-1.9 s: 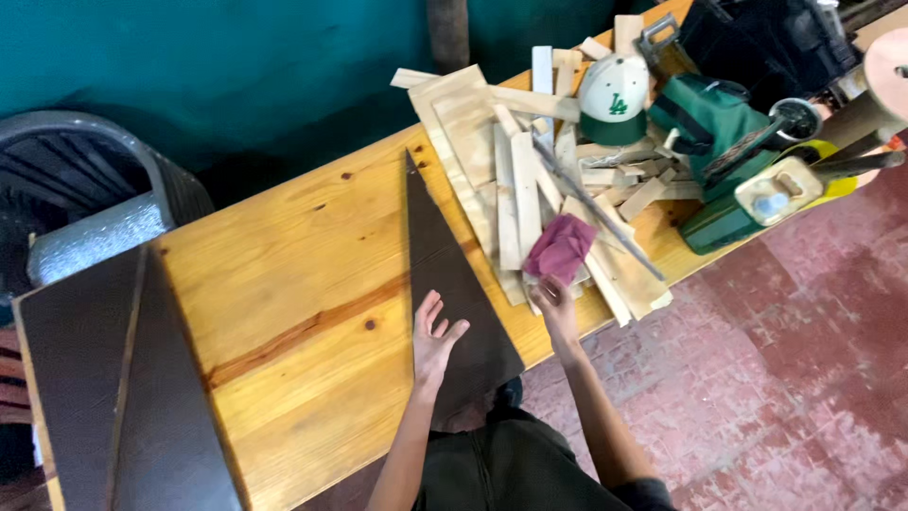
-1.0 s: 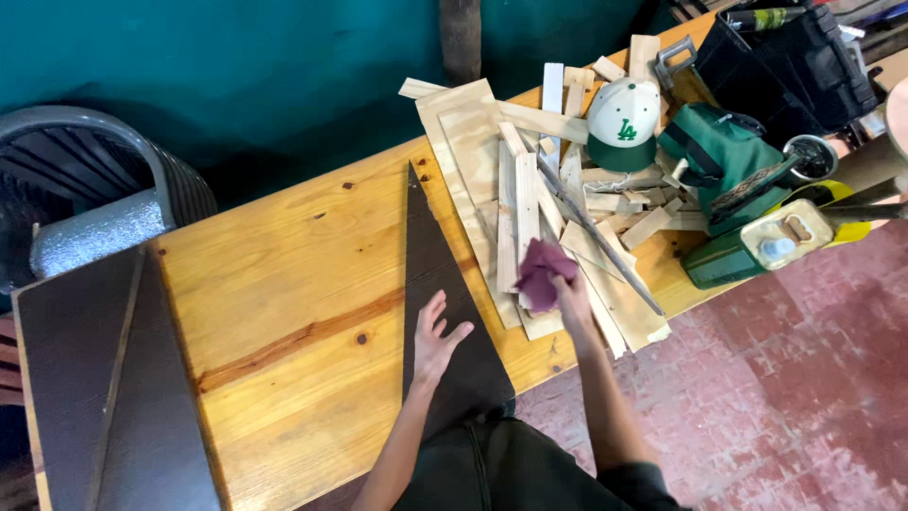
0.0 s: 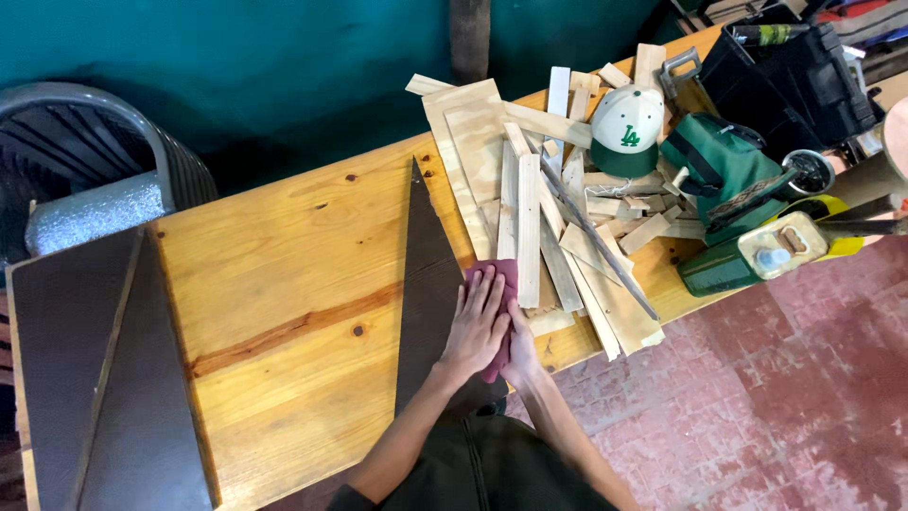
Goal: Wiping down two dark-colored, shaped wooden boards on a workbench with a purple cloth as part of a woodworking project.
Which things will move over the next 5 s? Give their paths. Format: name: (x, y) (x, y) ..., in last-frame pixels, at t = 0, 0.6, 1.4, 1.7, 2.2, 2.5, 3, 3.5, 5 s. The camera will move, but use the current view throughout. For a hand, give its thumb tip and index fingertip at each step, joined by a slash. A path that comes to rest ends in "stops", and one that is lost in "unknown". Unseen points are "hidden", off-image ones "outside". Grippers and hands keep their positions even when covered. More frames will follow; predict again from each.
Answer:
purple cloth: (492, 312) (468, 309) (417, 389) (415, 429) (447, 401) (418, 423) (452, 399) (451, 423) (471, 412)
left hand: (507, 313)/(504, 276) (433, 436)/(399, 396) (405, 450)/(394, 423) (400, 447)/(395, 440) (405, 447)/(399, 434) (403, 446)/(400, 437) (405, 445)/(400, 434) (405, 446)/(400, 434) (421, 445)/(399, 399)
right hand: (513, 292)/(486, 286) (468, 289)/(468, 290) (406, 403)/(400, 381) (416, 448)/(388, 435) (451, 414)/(426, 404) (418, 436)/(394, 429) (452, 414)/(428, 404) (457, 446)/(428, 439) (474, 434)/(447, 425)

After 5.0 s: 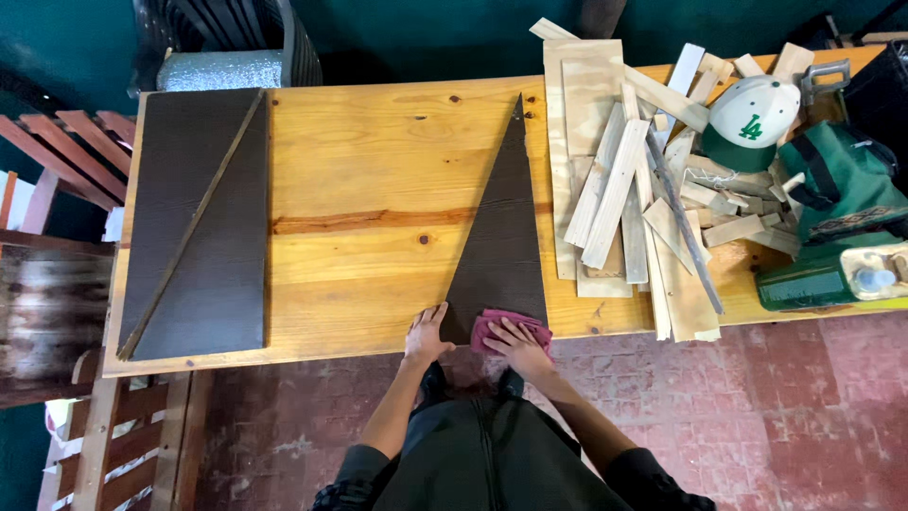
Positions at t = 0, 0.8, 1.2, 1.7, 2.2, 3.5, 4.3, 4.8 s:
purple cloth: (511, 332) (525, 323) (496, 313) (540, 317) (521, 330) (522, 294) (509, 284) (517, 301)
right hand: (505, 356)/(483, 340) (516, 350)/(499, 332) (486, 331)/(471, 312) (533, 335)/(516, 318) (504, 358)/(492, 336) (511, 298)/(502, 283) (500, 292)/(489, 278) (516, 321)/(496, 308)

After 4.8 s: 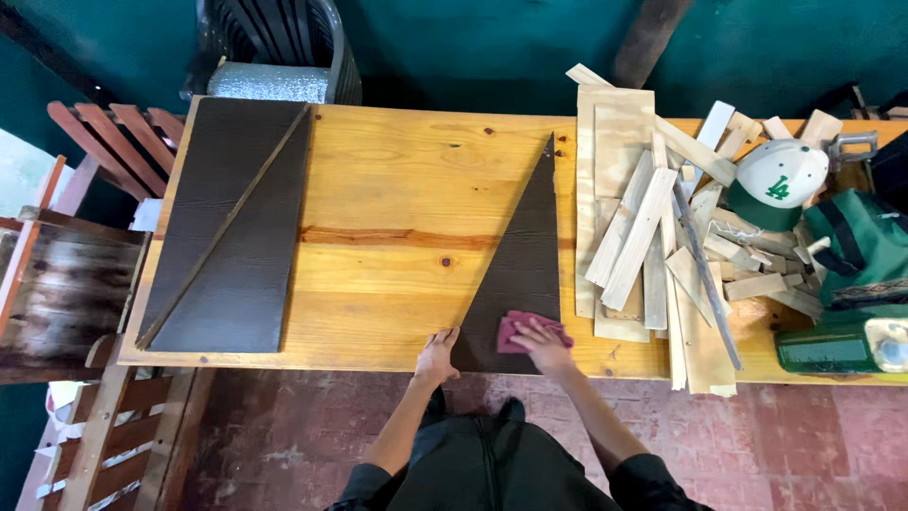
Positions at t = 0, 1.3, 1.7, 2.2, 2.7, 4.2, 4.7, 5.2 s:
purple cloth: (532, 334) (498, 318) (513, 344) (486, 323) (521, 311) (519, 308) (498, 289) (525, 303)
left hand: (457, 376)/(457, 327) (452, 371)/(455, 339) (455, 378)/(455, 340) (450, 369)/(454, 344) (458, 370)/(454, 332) (479, 345)/(471, 305) stops
right hand: (529, 353)/(510, 338) (484, 332)/(472, 310) (512, 362)/(486, 350) (474, 336)/(462, 315) (509, 314)/(504, 297) (515, 325)/(497, 308) (489, 302)/(477, 281) (524, 317)/(501, 305)

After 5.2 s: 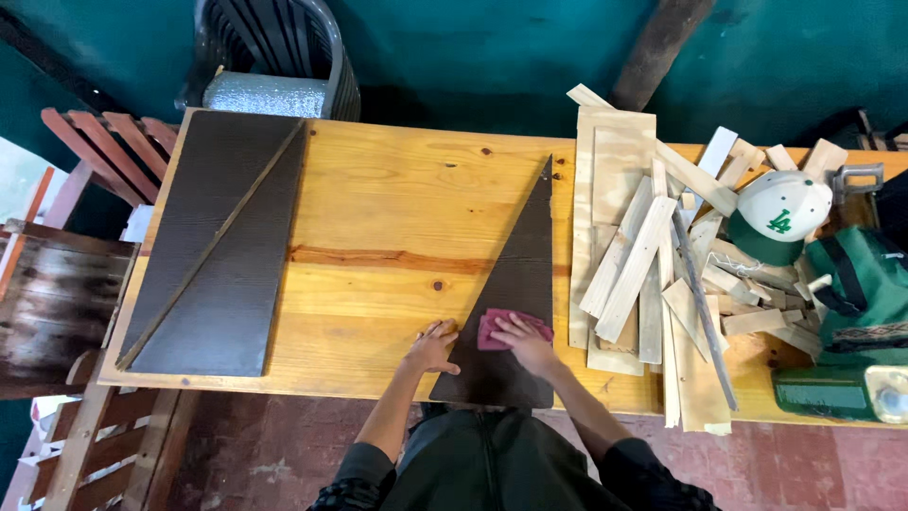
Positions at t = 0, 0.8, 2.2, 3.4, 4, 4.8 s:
purple cloth: (514, 332) (516, 346) (525, 342) (554, 340) (523, 328) (523, 307)
left hand: (462, 374)/(458, 333) (466, 371)/(458, 334) (463, 376)/(456, 334) (467, 335)/(470, 316) (465, 335)/(471, 316) (472, 346)/(472, 312)
right hand: (513, 347)/(489, 334) (512, 361)/(492, 350) (519, 360)/(499, 340) (549, 348)/(536, 334) (517, 344)/(499, 326) (514, 320)/(505, 297)

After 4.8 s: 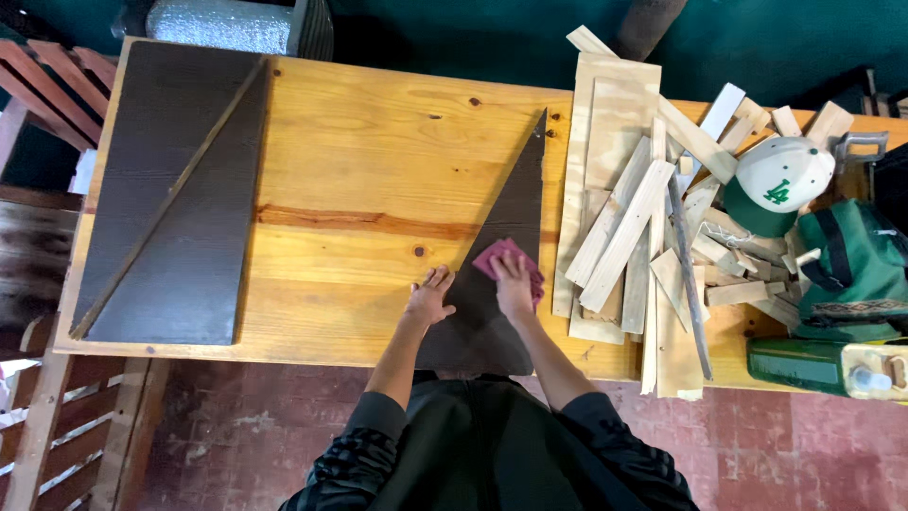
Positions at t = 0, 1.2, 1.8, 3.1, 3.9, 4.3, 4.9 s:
purple cloth: (508, 270) (499, 286) (505, 255) (498, 288) (488, 278) (530, 271) (494, 289)
right hand: (498, 282)/(490, 258) (492, 301)/(473, 282) (495, 265)/(487, 245) (493, 307)/(474, 287) (480, 294)/(462, 272) (528, 279)/(518, 261) (487, 305)/(468, 288)

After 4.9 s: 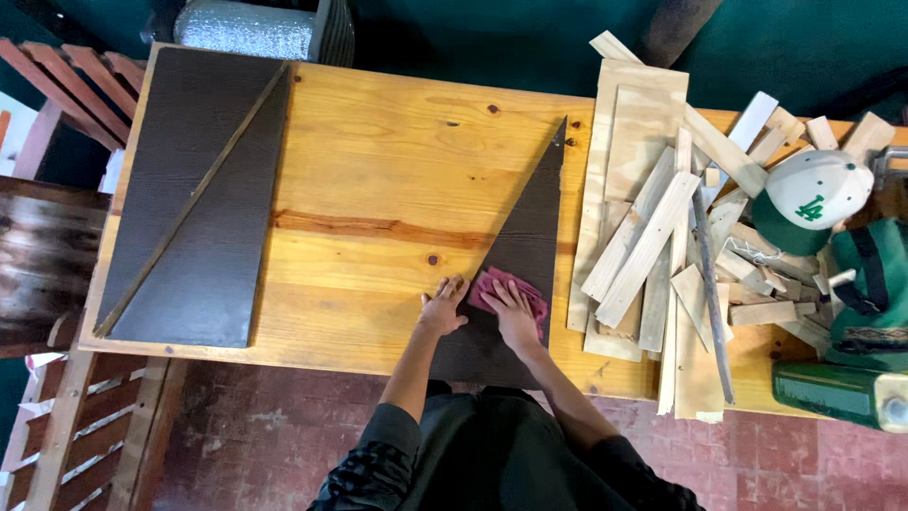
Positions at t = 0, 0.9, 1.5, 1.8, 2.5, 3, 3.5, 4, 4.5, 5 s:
purple cloth: (508, 297) (499, 286) (534, 250) (515, 279) (499, 252) (538, 273) (506, 262) (542, 267) (506, 254) (534, 291)
left hand: (467, 320)/(469, 283) (472, 317)/(467, 288) (477, 288)/(477, 255) (478, 288)/(478, 261) (477, 299)/(479, 264) stops
right hand: (501, 313)/(482, 296) (490, 300)/(473, 281) (524, 264)/(517, 236) (506, 294)/(488, 273) (489, 266)/(477, 243) (538, 290)/(524, 269) (494, 274)/(481, 253) (544, 278)/(537, 259) (496, 266)/(485, 244) (528, 307)/(509, 294)

